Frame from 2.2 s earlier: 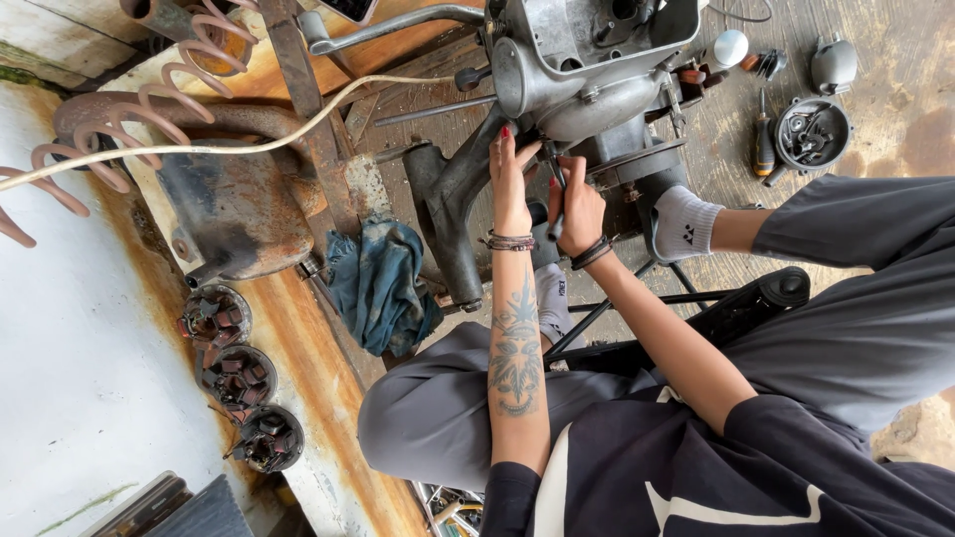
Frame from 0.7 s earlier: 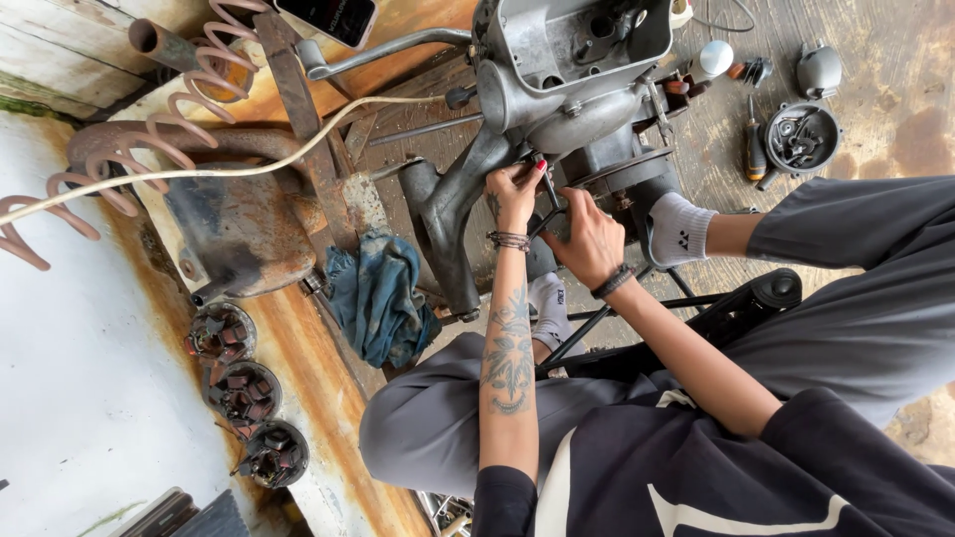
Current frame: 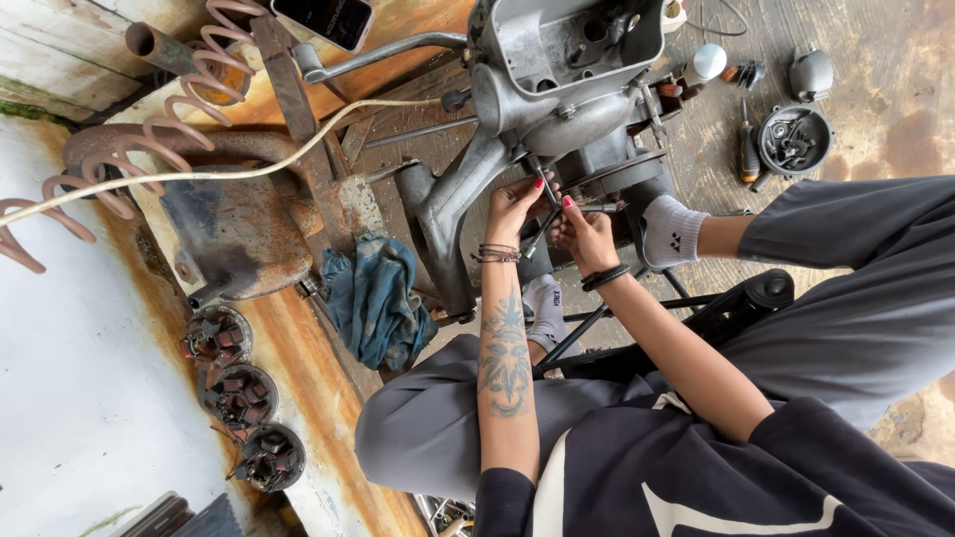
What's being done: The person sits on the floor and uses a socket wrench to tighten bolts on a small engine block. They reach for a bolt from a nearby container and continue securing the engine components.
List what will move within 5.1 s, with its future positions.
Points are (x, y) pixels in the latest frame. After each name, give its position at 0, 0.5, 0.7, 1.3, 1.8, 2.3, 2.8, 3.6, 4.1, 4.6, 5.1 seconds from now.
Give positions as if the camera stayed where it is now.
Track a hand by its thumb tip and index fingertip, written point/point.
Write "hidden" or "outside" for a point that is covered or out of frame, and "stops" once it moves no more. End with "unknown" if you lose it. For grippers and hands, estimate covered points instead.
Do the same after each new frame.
right hand: (564, 200)/(557, 215) (537, 224)/(560, 207) (550, 208)/(550, 215) (550, 220)/(556, 227) (565, 220)/(549, 235) (565, 207)/(557, 221) (566, 209)/(558, 225) (563, 212)/(551, 223) (570, 203)/(557, 218) (556, 226)/(555, 236) (564, 228)/(560, 247)

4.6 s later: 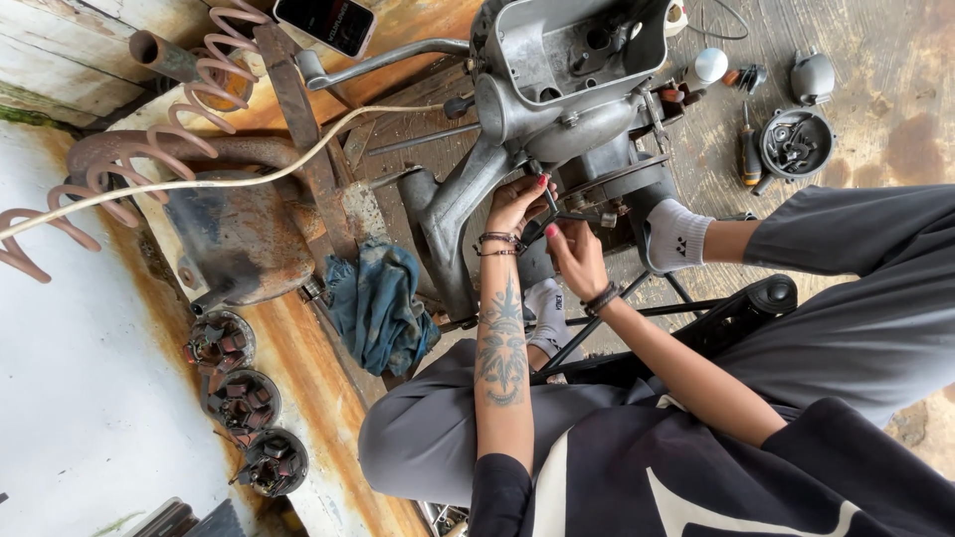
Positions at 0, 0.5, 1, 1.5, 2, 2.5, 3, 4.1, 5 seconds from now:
right hand: (556, 225)/(555, 235) (564, 227)/(561, 246) (560, 207)/(548, 236) (563, 203)/(561, 221) (555, 210)/(553, 220) (561, 237)/(560, 242) (566, 207)/(542, 237) (551, 242)/(562, 214) (549, 241)/(572, 217)

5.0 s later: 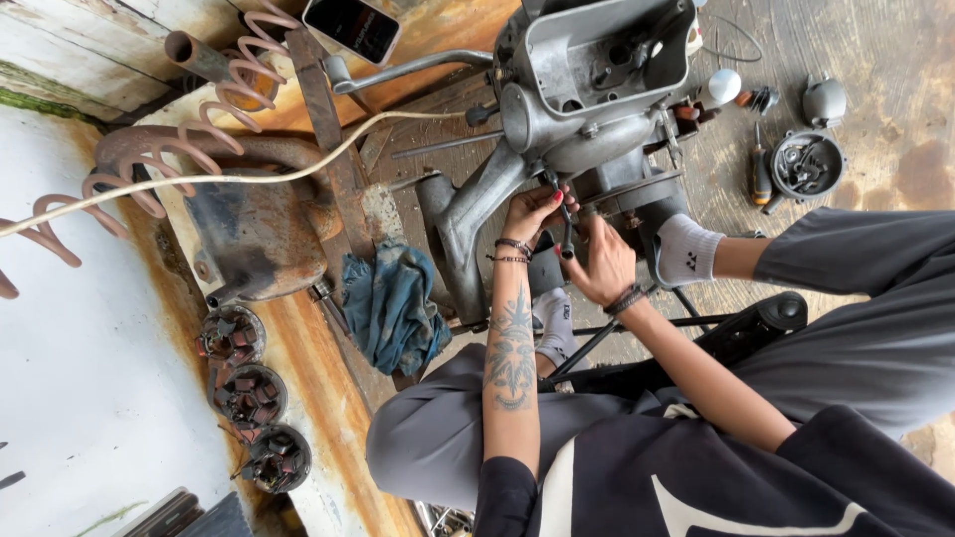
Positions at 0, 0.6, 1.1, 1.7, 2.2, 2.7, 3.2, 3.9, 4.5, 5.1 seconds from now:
right hand: (559, 252)/(583, 229) (579, 211)/(548, 236) (560, 229)/(567, 241) (572, 239)/(569, 250) (567, 225)/(567, 225) (587, 229)/(562, 257) (547, 232)/(570, 212) (568, 260)/(582, 247) (544, 237)/(562, 208) (571, 260)/(575, 233)

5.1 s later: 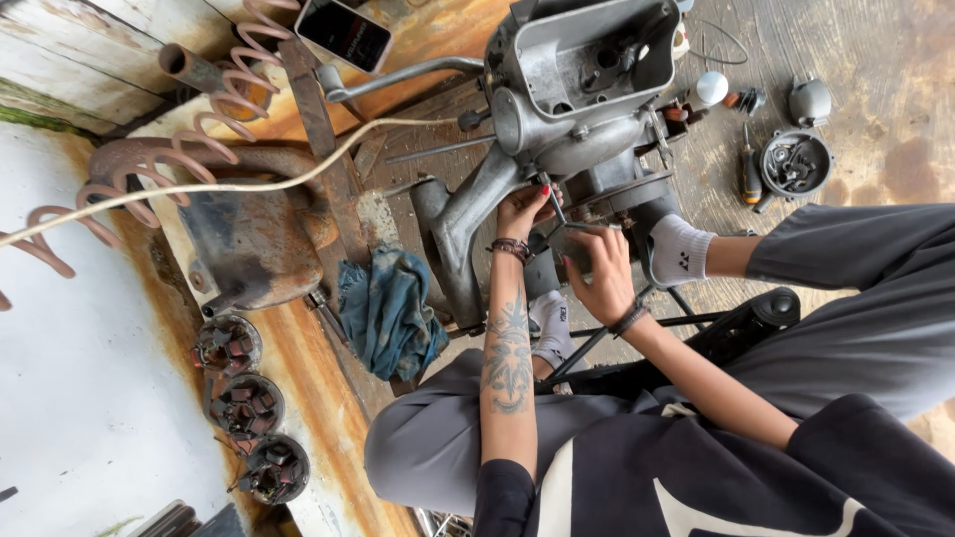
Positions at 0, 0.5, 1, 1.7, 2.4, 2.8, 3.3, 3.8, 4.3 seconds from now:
right hand: (566, 260)/(569, 233) (547, 230)/(554, 203) (557, 220)/(564, 223) (569, 256)/(573, 258) (552, 247)/(572, 222) (545, 234)/(562, 229) (579, 215)/(555, 230) (582, 215)/(557, 240) (536, 233)/(559, 203)

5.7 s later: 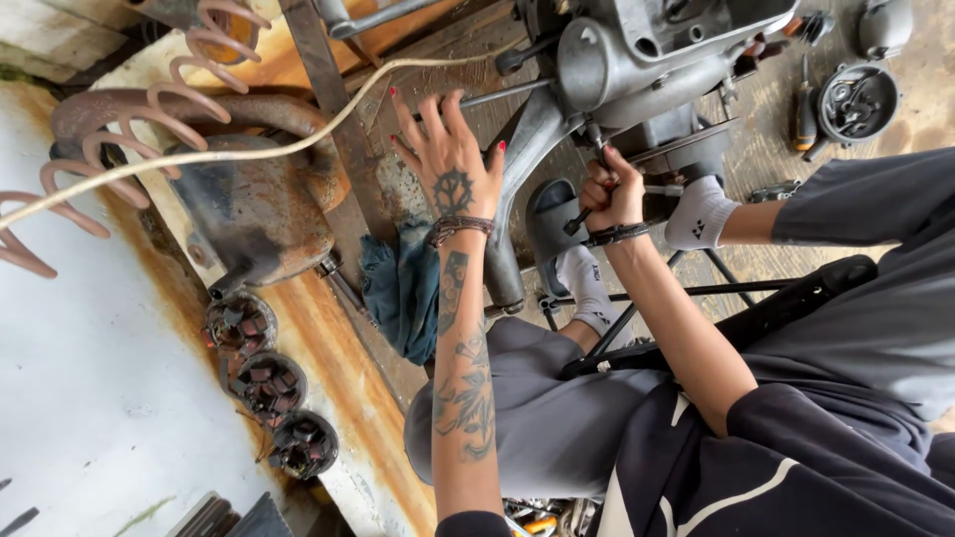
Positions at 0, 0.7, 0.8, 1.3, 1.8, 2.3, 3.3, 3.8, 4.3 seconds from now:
Y-shaped metal socket wrench: (610, 179) (608, 185) (608, 183) (623, 172) (630, 195) (607, 188) (626, 185) (608, 185) (615, 173)
right hand: (607, 148)/(616, 168) (599, 168)/(606, 162) (601, 164)/(608, 163) (608, 147)/(619, 164) (618, 167)/(625, 170) (607, 156)/(612, 164) (619, 168)/(623, 169) (601, 158)/(608, 155) (608, 152)/(616, 164)

